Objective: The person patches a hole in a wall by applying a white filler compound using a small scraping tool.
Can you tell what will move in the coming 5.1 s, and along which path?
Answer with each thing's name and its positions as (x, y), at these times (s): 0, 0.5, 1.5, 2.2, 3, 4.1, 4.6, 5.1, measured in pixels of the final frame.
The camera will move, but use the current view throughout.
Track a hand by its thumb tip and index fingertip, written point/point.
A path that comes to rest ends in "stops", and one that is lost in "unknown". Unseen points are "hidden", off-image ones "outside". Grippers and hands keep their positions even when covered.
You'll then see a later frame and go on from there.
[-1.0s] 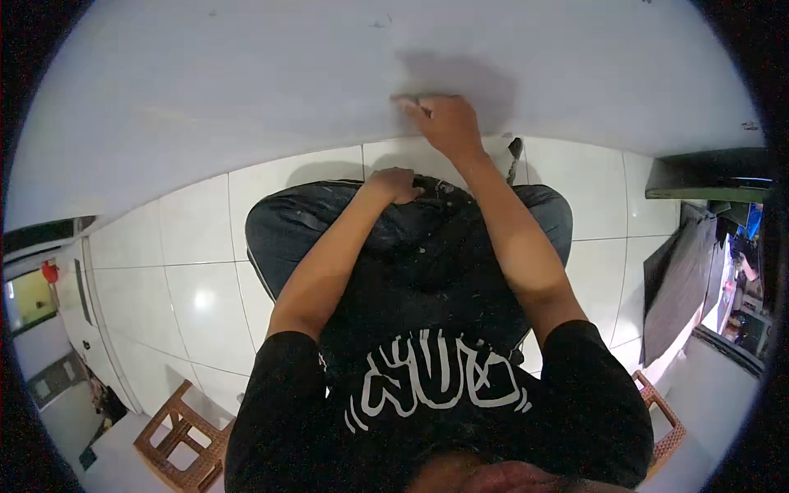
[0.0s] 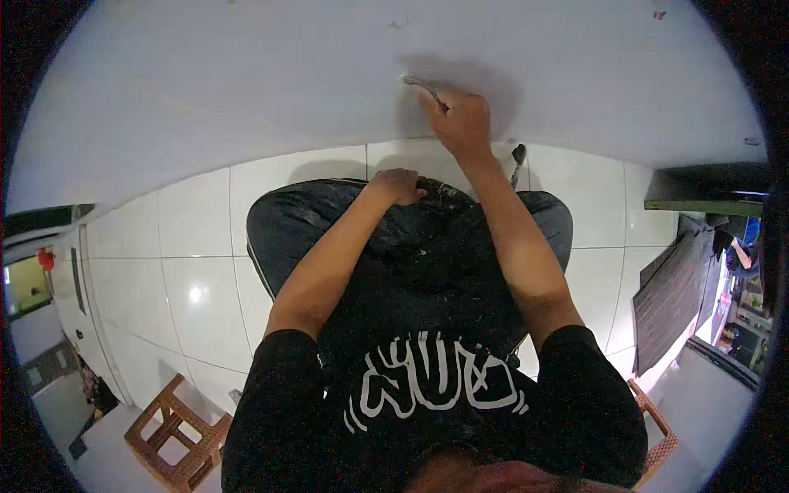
small flat scraping tool: (424, 86) (418, 91) (428, 94) (421, 90) (428, 136) (426, 127) (419, 107) (442, 87)
left hand: (426, 195)/(412, 179) (423, 194)/(410, 180) (426, 192)/(412, 179) (425, 194)/(411, 180) (426, 156)/(415, 150) (397, 164)/(388, 166) (392, 182)/(376, 181) (403, 156)/(386, 153)
right hand: (415, 96)/(439, 109) (413, 97)/(438, 113) (415, 96)/(443, 112) (411, 95)/(441, 112) (431, 133)/(450, 142) (436, 130)/(441, 131) (422, 110)/(436, 116) (429, 97)/(452, 102)

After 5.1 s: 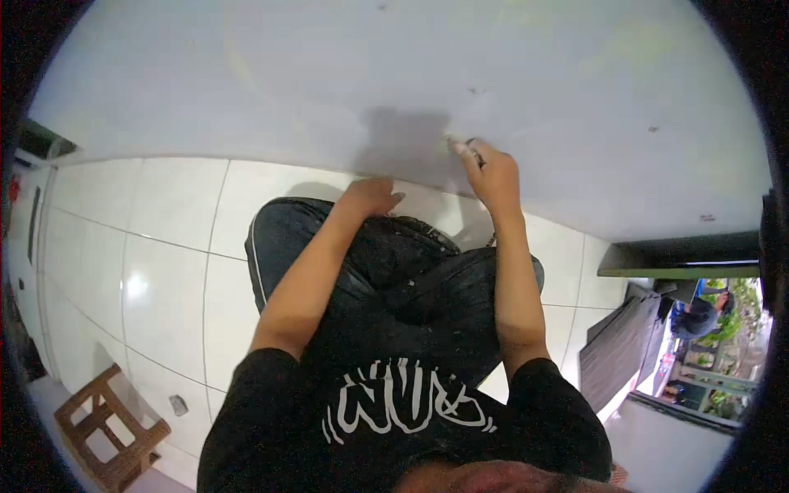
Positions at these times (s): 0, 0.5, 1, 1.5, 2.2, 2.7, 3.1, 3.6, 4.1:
small flat scraping tool: (465, 145) (450, 156) (458, 145) (457, 143) (449, 149) (447, 146) (454, 143) (446, 146) (446, 148)
left hand: (402, 196)/(384, 190) (405, 210)/(388, 203) (407, 217)/(390, 207) (406, 218)/(389, 212) (412, 223)/(393, 211) stops
right hand: (454, 151)/(467, 160) (449, 154)/(459, 163) (449, 146)/(460, 160) (445, 145)/(457, 161) (448, 148)/(455, 154) (444, 146)/(455, 156) (448, 146)/(458, 156) (448, 148)/(452, 148) (442, 148)/(454, 162)

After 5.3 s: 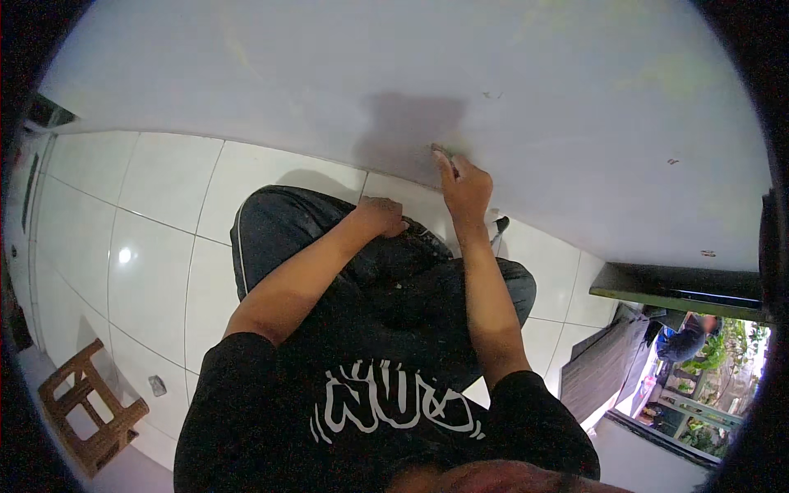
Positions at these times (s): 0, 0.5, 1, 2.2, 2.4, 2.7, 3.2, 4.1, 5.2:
small flat scraping tool: (445, 154) (444, 157) (452, 152) (459, 146) (450, 149) stops

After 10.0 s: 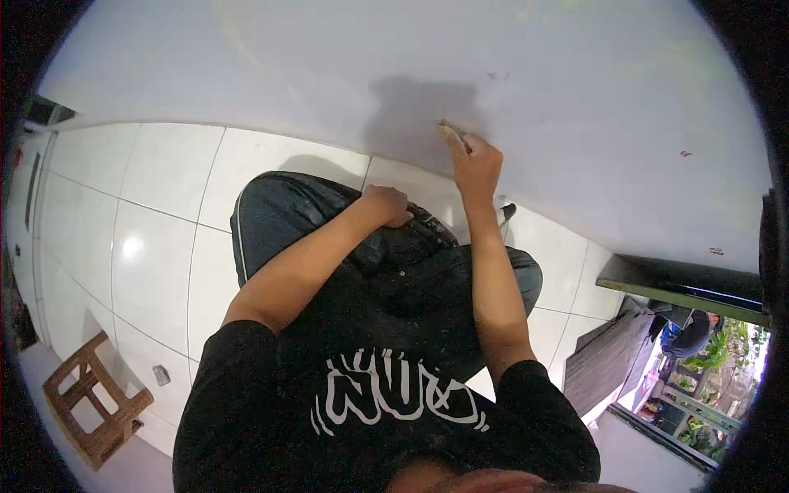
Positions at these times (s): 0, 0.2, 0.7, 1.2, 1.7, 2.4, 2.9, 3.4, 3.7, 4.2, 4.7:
small flat scraping tool: (455, 131) (463, 130) (465, 126) (464, 126) (462, 128) (457, 131) (457, 131) (459, 129) (452, 131) (439, 143) (417, 150)
left hand: (409, 217)/(395, 206) (410, 218)/(396, 206) (408, 219)/(395, 207) (408, 217)/(395, 206) (408, 217)/(395, 207) (409, 217)/(395, 207) (409, 218)/(395, 208) (409, 219)/(392, 208) (407, 219)/(392, 209) (409, 212)/(392, 200) (401, 195)/(385, 182)
right hand: (447, 129)/(461, 151) (452, 128)/(469, 155) (454, 127)/(471, 158) (451, 129)/(466, 154) (451, 126)/(471, 158) (447, 128)/(460, 150) (447, 127)/(458, 150) (445, 127)/(452, 138) (443, 128)/(452, 140) (431, 147)/(440, 156) (425, 163)/(426, 155)

